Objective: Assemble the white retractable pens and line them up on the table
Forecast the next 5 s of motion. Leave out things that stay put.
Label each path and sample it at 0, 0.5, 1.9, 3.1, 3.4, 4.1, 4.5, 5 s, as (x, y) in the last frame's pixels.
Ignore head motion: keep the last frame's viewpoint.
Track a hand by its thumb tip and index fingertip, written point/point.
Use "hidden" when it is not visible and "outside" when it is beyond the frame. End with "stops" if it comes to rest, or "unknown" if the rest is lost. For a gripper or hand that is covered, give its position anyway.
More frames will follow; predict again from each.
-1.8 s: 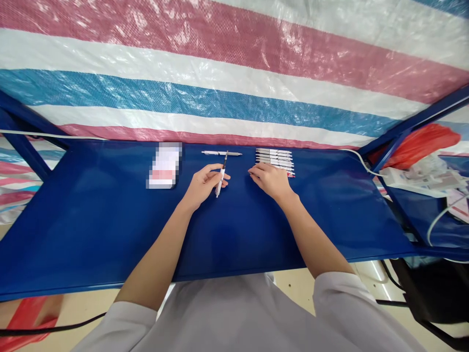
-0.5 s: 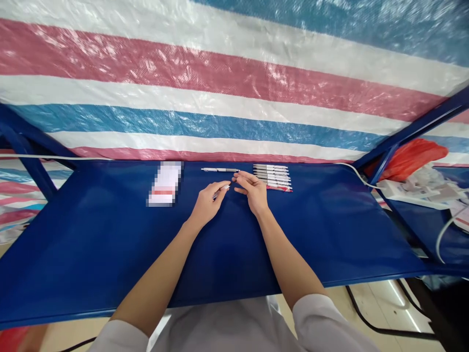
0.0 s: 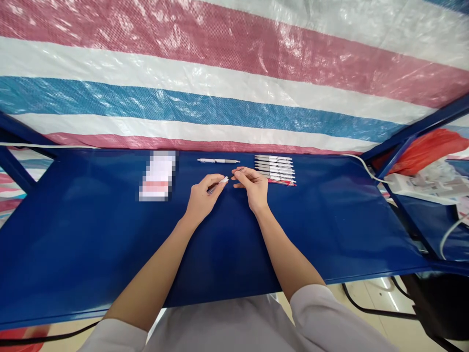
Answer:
left hand: (225, 183)/(225, 180) (227, 187)/(231, 179) (215, 179)/(209, 173) (220, 185)/(218, 180) (216, 180)/(212, 172) stops
right hand: (236, 172)/(236, 171) (238, 172)/(238, 167) (241, 171)/(240, 166) (239, 174)/(235, 167) (240, 173)/(236, 168) (239, 178)/(232, 176) (242, 175)/(239, 170) (247, 170)/(245, 166)

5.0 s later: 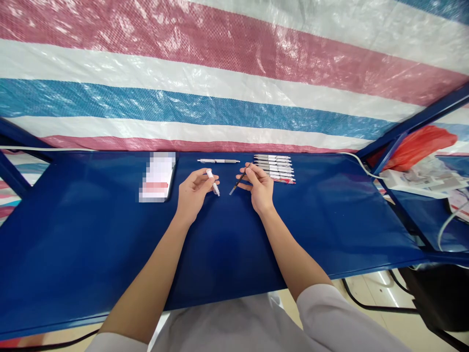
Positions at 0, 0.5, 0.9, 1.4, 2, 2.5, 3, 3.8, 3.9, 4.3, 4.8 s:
black ink refill: (239, 181) (236, 178) (242, 161) (230, 171) (227, 170) (226, 169) (225, 168) (227, 168) (228, 168) (224, 167) (220, 166)
gray pen grip with tip: hidden hidden hidden hidden hidden hidden (251, 181) (246, 184) (246, 184) (243, 177) (236, 176)
left hand: (216, 178)/(211, 170) (220, 182)/(219, 174) (226, 185)/(227, 178) (226, 187)/(226, 179) (226, 187)/(225, 179) (223, 184)/(223, 177) (223, 184)/(222, 177) (225, 185)/(223, 177) (225, 185)/(224, 177) (223, 183)/(221, 176) (219, 181)/(218, 175)
right hand: (247, 168)/(245, 165) (245, 168)/(243, 161) (253, 149)/(250, 142) (234, 163)/(233, 159) (229, 169)/(227, 165) (234, 167)/(232, 161) (255, 179)/(248, 174) (251, 183)/(244, 181) (250, 183)/(243, 182) (240, 175)/(237, 168) (237, 171)/(237, 166)

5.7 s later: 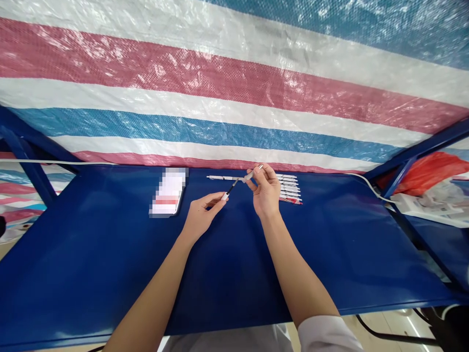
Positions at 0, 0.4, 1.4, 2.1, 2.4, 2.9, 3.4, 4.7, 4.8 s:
white pen barrel: (221, 200) (222, 201) (222, 203) (225, 203) (227, 203) (228, 204) (227, 206) stops
black ink refill: (232, 188) (235, 189) (236, 193) (235, 199) hidden hidden hidden hidden hidden
gray pen grip with tip: (252, 173) (253, 174) (252, 181) (244, 193) stops
left hand: (227, 201)/(227, 194) (227, 202)/(228, 196) (228, 203)/(230, 197) (228, 205)/(235, 198) (228, 204)/(235, 199) (230, 205)/(235, 199) (232, 204)/(234, 198) (234, 208)/(237, 201) (234, 208)/(237, 203)
right hand: (255, 168)/(260, 166) (259, 170)/(263, 167) (257, 176)/(261, 173) (247, 189)/(249, 185) (247, 190)/(251, 191) (247, 190)/(253, 195) (250, 190)/(252, 189) stops

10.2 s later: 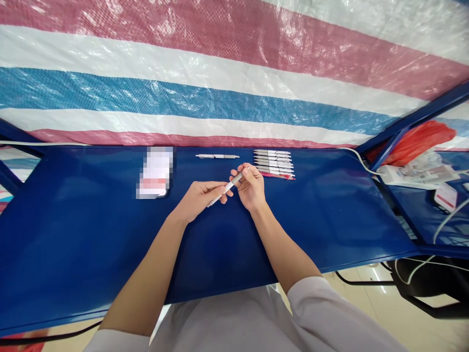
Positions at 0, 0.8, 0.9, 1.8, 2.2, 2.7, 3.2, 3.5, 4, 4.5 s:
white pen barrel: (221, 194) (221, 195) (222, 191) (217, 179) (217, 174) (224, 169) (233, 165) (253, 166) (254, 175) (255, 174)
gray pen grip with tip: (239, 177) (238, 176) (237, 176) (213, 157) (185, 168) (193, 171) (207, 173) (233, 173) stops
left hand: (228, 188)/(232, 192) (227, 188)/(231, 189) (228, 191)/(231, 188) (221, 177)/(219, 173) (212, 170)/(206, 170) (202, 165)/(207, 168) (215, 172)/(219, 171) (219, 180)/(223, 171) (224, 190)/(224, 175) (225, 191)/(226, 176)
right hand: (243, 168)/(243, 166) (239, 169)/(241, 165) (238, 170)/(241, 167) (247, 161)/(241, 160) (225, 179)/(226, 173) (234, 168)/(236, 166) (244, 159)/(242, 158) (271, 155)/(264, 154) (277, 165)/(267, 172) (276, 168)/(269, 177)

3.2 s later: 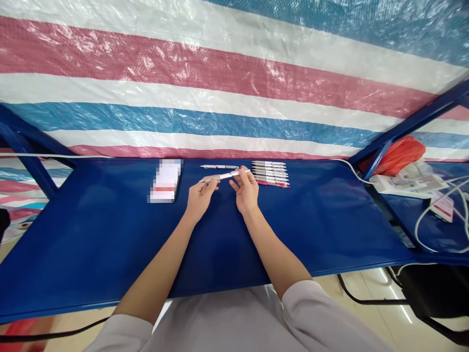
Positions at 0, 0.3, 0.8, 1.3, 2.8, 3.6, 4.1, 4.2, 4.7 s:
white pen barrel: (232, 174) (249, 175) (251, 183) stops
gray pen grip with tip: (210, 180) (232, 181) (233, 185) (234, 183) (236, 183) (235, 183) (234, 183) (235, 184) (235, 186)
left hand: (216, 179)/(220, 179) (220, 187)/(224, 179) (225, 196)/(225, 183) (225, 196)/(226, 184) (224, 196)/(224, 183) (224, 196)/(225, 184) (224, 196)/(225, 184) (224, 196)/(225, 184) (230, 193)/(234, 181)
right hand: (241, 169)/(240, 168) (264, 165)/(259, 164) (271, 174)/(261, 180) (270, 176)/(264, 184) (273, 175)/(268, 181) (270, 175)/(267, 181) (270, 175)/(266, 182) (273, 175)/(266, 181) (274, 175)/(264, 185)

